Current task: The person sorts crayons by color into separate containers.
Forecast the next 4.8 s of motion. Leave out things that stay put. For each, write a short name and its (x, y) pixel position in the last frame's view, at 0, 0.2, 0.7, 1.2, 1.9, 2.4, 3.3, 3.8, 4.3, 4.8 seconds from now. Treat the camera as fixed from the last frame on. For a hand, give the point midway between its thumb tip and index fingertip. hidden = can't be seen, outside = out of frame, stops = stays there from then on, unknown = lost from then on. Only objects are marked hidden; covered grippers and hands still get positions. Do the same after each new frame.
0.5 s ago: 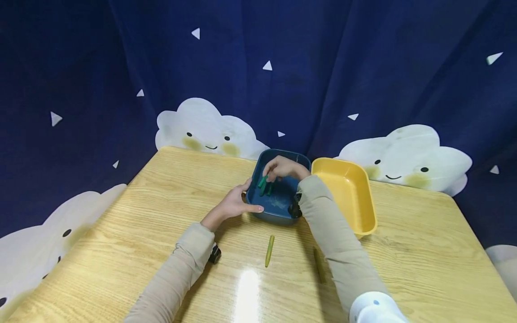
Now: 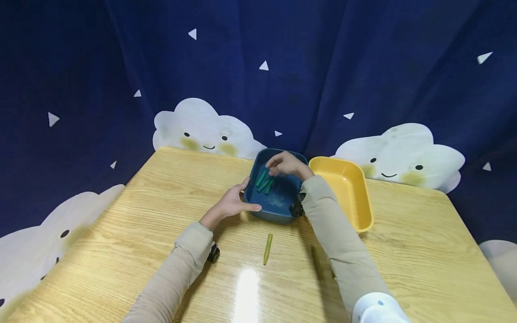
left hand: (257, 191) (257, 191) (257, 191) (257, 191) (257, 191) (258, 191) (258, 191) (258, 191) (249, 190) (247, 209)
right hand: (270, 170) (271, 168) (278, 165) (289, 167) (305, 176) (325, 187) (354, 204) (371, 207) (366, 211) (366, 212)

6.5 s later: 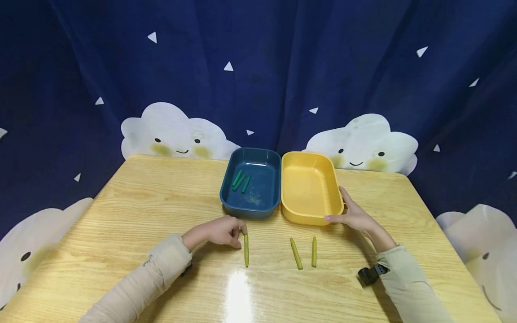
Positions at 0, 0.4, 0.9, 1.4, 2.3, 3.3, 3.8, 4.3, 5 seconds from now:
yellow crayon: (246, 250) (244, 256) (248, 259) (253, 250) (267, 214) (291, 167) (306, 155) (316, 155) (321, 169)
left hand: (246, 241) (242, 246) (243, 249) (248, 242) (261, 209) (283, 159) (298, 145) (311, 149) (316, 164)

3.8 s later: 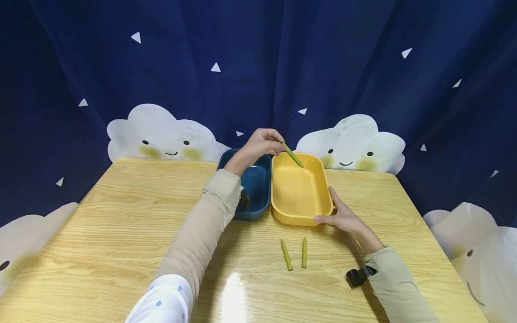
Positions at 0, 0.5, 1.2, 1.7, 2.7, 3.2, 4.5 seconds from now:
yellow crayon: (293, 156) (305, 156) (310, 169) (306, 177) (302, 184) stops
left hand: (287, 146) (300, 149) (305, 165) (305, 169) (311, 164) (310, 191) (283, 247)

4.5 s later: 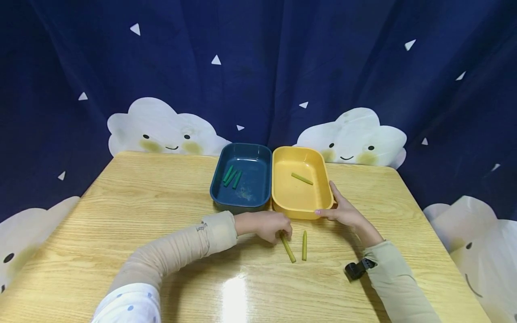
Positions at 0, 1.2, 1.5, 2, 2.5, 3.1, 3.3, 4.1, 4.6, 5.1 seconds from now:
yellow crayon: (288, 248) (300, 230) (301, 207) (302, 183) (298, 184) (286, 186) stops
left hand: (284, 241) (292, 223) (294, 199) (297, 175) (295, 174) (294, 172) (293, 177) (296, 220) (304, 241) (297, 244)

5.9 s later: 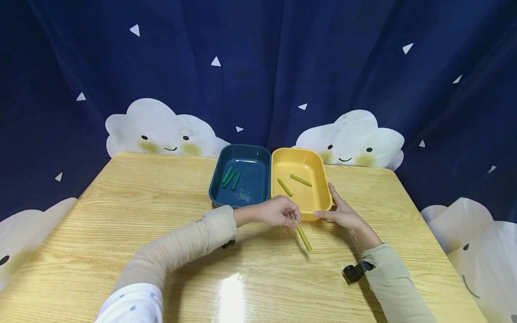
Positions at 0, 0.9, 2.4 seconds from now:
yellow crayon: (303, 236) (297, 195) (288, 184)
left hand: (300, 226) (293, 185) (290, 167)

